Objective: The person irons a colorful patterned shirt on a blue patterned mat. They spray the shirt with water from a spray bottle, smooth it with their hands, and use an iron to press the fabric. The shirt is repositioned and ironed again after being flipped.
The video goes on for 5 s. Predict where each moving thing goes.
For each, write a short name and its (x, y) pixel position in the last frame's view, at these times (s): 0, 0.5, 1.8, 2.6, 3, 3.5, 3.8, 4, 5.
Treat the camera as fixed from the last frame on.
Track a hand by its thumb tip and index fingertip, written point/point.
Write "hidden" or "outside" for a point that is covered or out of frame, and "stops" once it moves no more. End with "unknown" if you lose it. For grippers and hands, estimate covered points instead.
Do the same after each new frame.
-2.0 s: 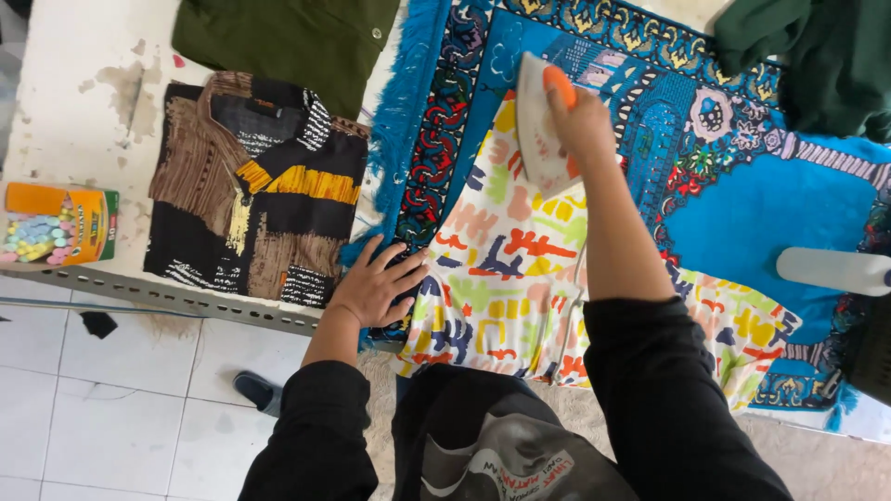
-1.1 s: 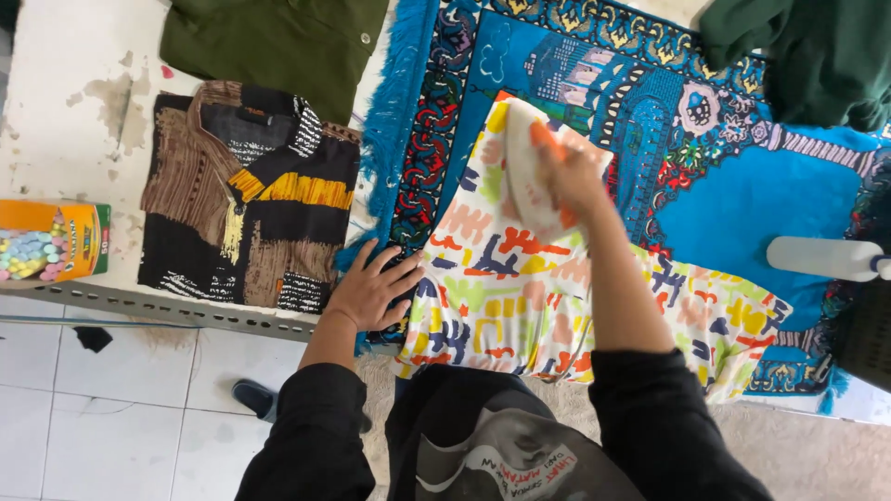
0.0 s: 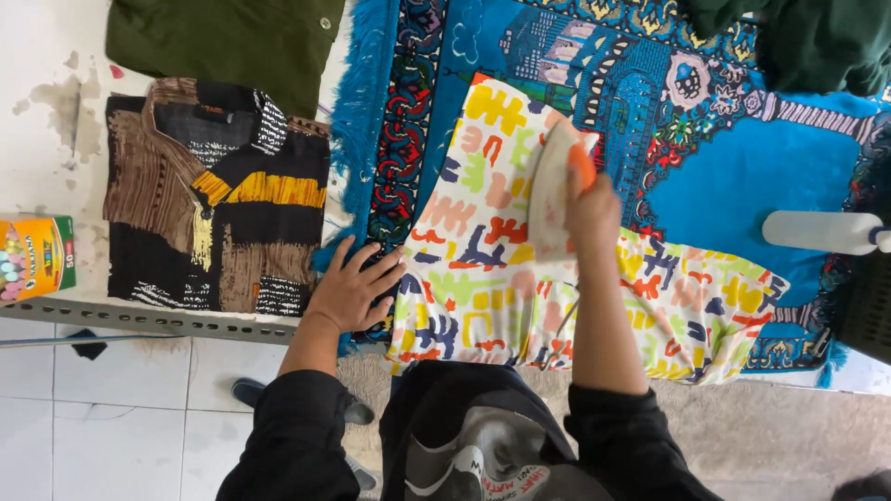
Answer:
white and orange iron: (557, 192) (503, 234) (618, 213) outside outside stops
colorful patterned white shirt: (543, 271) (543, 271) (543, 271) (560, 289) (692, 402) (688, 398) (674, 405) (567, 323) (545, 356)
left hand: (391, 297)/(413, 266) (390, 299)/(411, 268) (398, 298)/(407, 266) (418, 371)/(409, 366) (459, 490)/(428, 447) (517, 419)/(495, 400) (472, 479)/(457, 429) outside/(429, 458) (522, 417)/(508, 392)
right hand: (570, 171)/(586, 190) (503, 231)/(508, 231) (586, 212)/(616, 206) (853, 402)/(882, 398) (854, 368)/(879, 376) (770, 398)/(776, 410) (717, 378)/(720, 384) (737, 344)/(767, 330) (665, 433)/(660, 405)

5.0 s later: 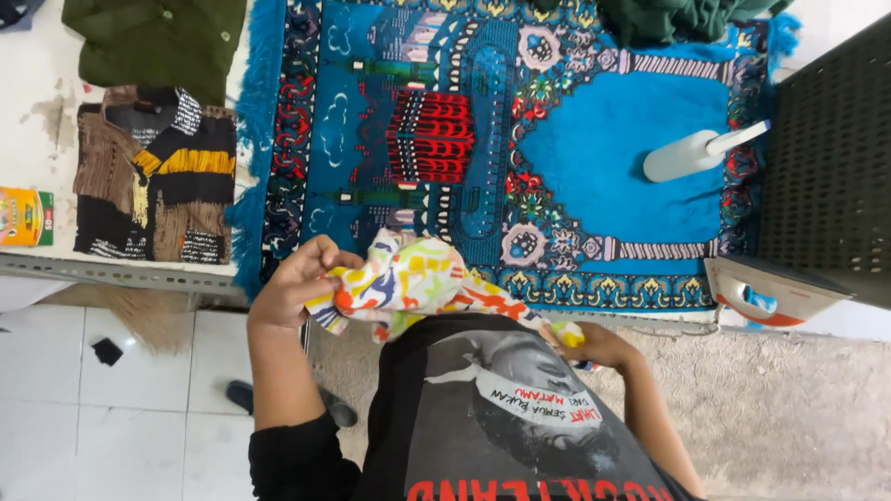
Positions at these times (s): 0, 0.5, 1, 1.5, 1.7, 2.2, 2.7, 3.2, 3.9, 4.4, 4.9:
colorful patterned white shirt: (425, 285) (472, 313) (434, 132) outside (470, 57) (449, 135) (452, 152) (444, 159) (453, 188) (446, 97) outside
left hand: (336, 289)/(325, 269) (364, 372)/(362, 367) (114, 149)/(125, 113) unknown
right hand: (551, 357)/(561, 341) (624, 424)/(633, 407) (820, 37)/(854, 23) outside (746, 195)/(750, 180) (672, 287)/(668, 286) (663, 304)/(662, 283) (672, 309)/(662, 286) (680, 310)/(686, 290) (666, 141)/(640, 124) outside

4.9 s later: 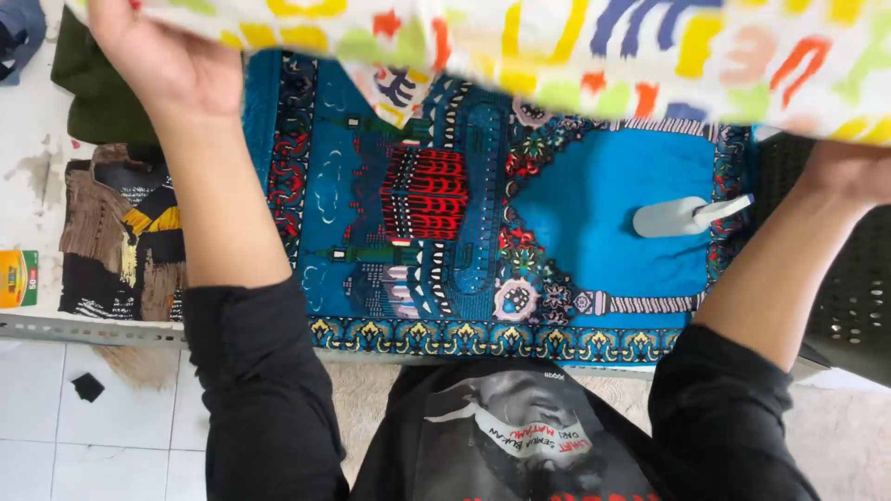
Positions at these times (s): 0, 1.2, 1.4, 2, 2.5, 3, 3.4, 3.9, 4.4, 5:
colorful patterned white shirt: (543, 49) (467, 203) (461, 212) (436, 232) (418, 192) (418, 192) (418, 192) (418, 192) (429, 193) (430, 187)
white spray bottle: (682, 216) (682, 216) (682, 216) (682, 216) (682, 216) (709, 213) (757, 221) stops
right hand: (877, 132)/(866, 81) (668, 368)/(672, 337) (658, 381)/(662, 346) (650, 355)/(657, 354) (660, 303)/(714, 293) (746, 213)/(764, 201) (758, 230)/(786, 215) (652, 356)/(670, 356) (656, 361)/(656, 371) (664, 366)/(662, 367)

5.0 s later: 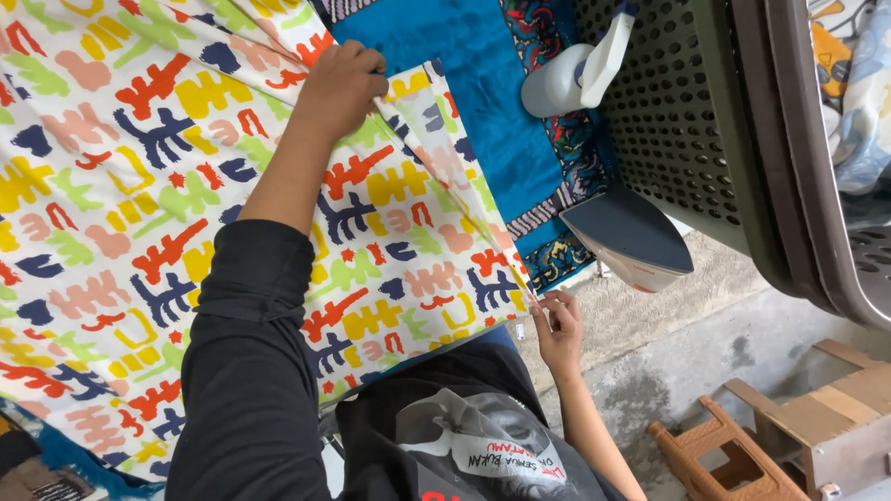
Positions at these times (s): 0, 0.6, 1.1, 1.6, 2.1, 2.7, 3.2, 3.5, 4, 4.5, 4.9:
colorful patterned white shirt: (216, 216) (219, 207) (212, 207) (220, 204) (228, 209) (254, 236) (249, 269) (248, 275) (286, 242) (254, 242) (224, 270)
left hand: (377, 105)/(386, 87) (404, 76)/(415, 66) (419, 81)/(412, 77) (426, 74)/(420, 67) (433, 63)/(426, 64) (426, 276)/(412, 255) (336, 394)/(339, 386) (320, 411)/(304, 403) (153, 476)/(157, 480) outside (136, 500)/(149, 499)
right hand: (533, 308)/(535, 307) (530, 306)/(534, 305) (532, 307)/(533, 310) (531, 305)/(534, 319) (529, 305)/(535, 311) (528, 304)/(539, 305) (536, 296)/(543, 300) (535, 297)/(547, 298) (482, 334)/(514, 297) (505, 324)/(530, 298) (525, 300)/(526, 303)

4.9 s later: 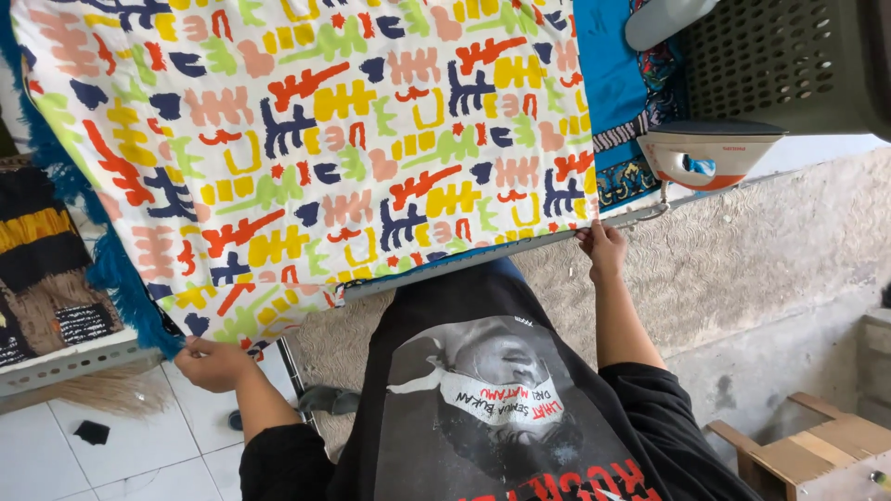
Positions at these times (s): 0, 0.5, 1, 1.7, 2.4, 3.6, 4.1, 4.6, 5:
colorful patterned white shirt: (320, 146) (320, 124) (304, 89) (364, 54) (370, 53) (355, 112) stops
left hand: (188, 337)/(197, 344) (187, 327)/(174, 335) (472, 65)/(476, 56) outside outside (267, 218)/(220, 226) (226, 43)/(186, 18) (221, 61)/(171, 33) (313, 211)/(276, 191)
right hand: (596, 217)/(593, 225) (604, 215)/(598, 224) (590, 215)/(587, 228) (591, 224)/(589, 234) (587, 226)/(588, 236) (553, 128)/(576, 96) (553, 10)/outside (555, 1)/outside (542, 123)/(564, 84)

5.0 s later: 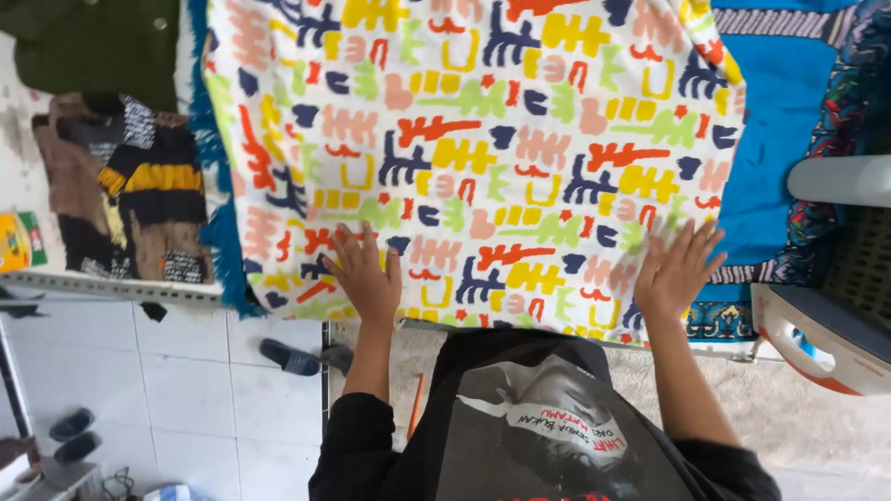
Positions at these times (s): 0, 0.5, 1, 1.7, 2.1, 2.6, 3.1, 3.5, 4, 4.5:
white spray bottle: (842, 180) (842, 180) (842, 180) (869, 172) (847, 161) (658, 295) (440, 363) (407, 369) (448, 373) (481, 384)
left hand: (393, 249)/(368, 223) (348, 285)/(317, 262) (405, 338)/(378, 316) (416, 402)/(410, 412) (473, 482)/(479, 493) (373, 381)/(370, 372) (226, 273)/(191, 268) (251, 206)/(241, 214) (261, 240)/(236, 223) (405, 311)/(405, 276)
right hand: (650, 245)/(691, 217) (619, 307)/(659, 280) (678, 375)/(738, 379) (855, 174)/outside outside (689, 270)/(720, 248) (425, 353)/(423, 339) (395, 365)/(390, 355) (445, 365)/(444, 353) (477, 378)/(474, 364)

